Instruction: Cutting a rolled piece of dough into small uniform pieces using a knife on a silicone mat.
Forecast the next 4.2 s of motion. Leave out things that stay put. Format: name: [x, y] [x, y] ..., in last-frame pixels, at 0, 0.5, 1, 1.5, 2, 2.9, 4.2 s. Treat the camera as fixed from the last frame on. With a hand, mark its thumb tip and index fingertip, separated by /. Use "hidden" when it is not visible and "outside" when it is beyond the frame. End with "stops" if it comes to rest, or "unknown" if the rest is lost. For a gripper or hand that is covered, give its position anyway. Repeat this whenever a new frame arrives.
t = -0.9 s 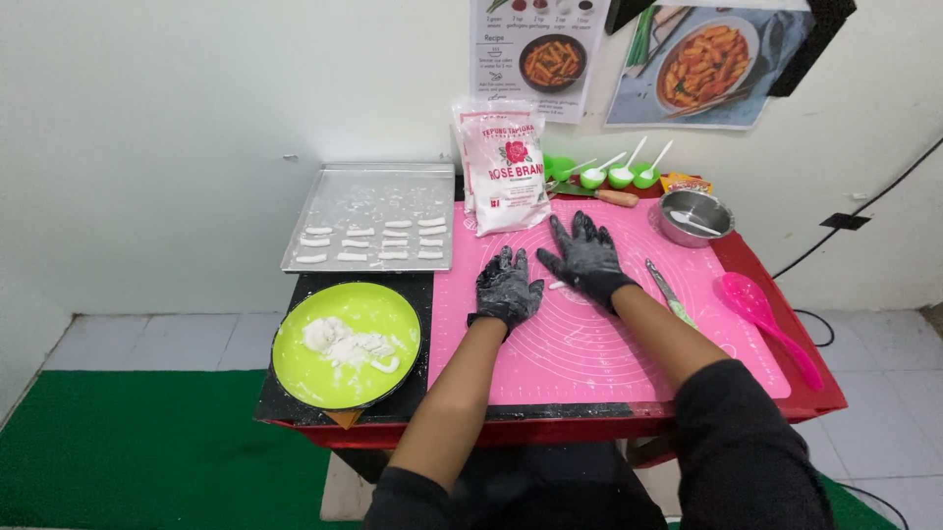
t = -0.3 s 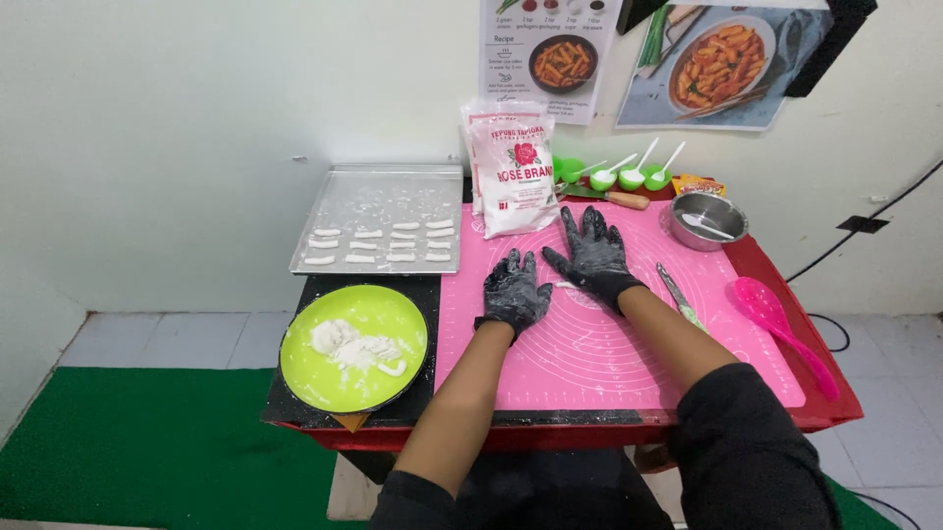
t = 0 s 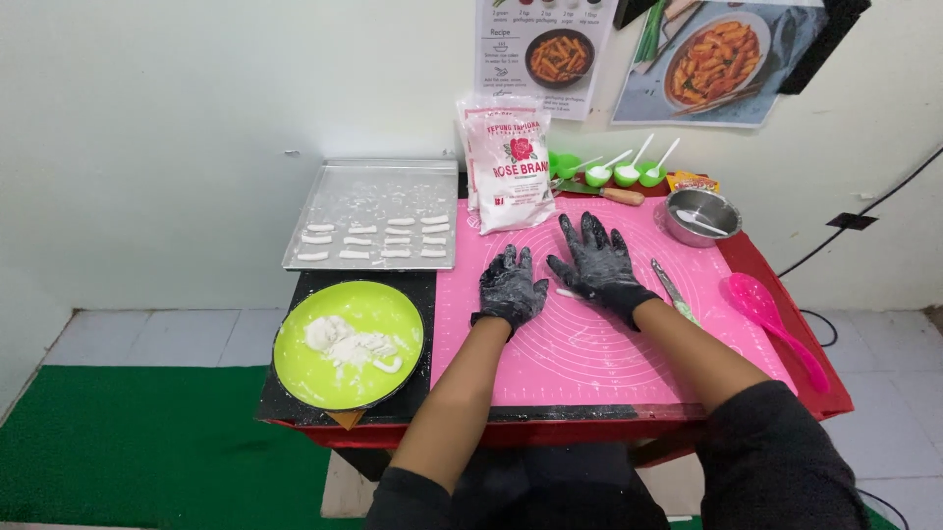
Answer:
white rolled dough strip: [584, 294] [579, 282] [575, 270] [587, 299] [588, 295] [589, 296] [583, 279]
right hand: [550, 260]/[564, 215] [548, 277]/[563, 235] [541, 232]/[550, 203] [563, 280]/[559, 246] [560, 274]/[573, 236] [580, 277]/[580, 239] [560, 239]/[571, 211]

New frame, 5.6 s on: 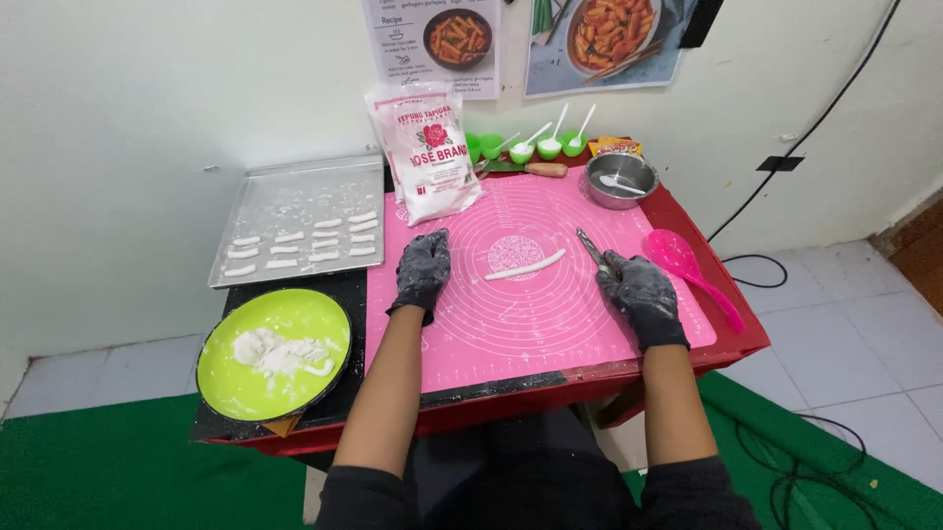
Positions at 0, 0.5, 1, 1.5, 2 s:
small knife with green handle: [601, 264] [601, 259] [586, 275] [580, 276] [576, 280]
right hand: [599, 272]/[607, 253] [609, 270]/[611, 248] [594, 290]/[596, 270] [591, 295]/[592, 276] [585, 298]/[590, 276]

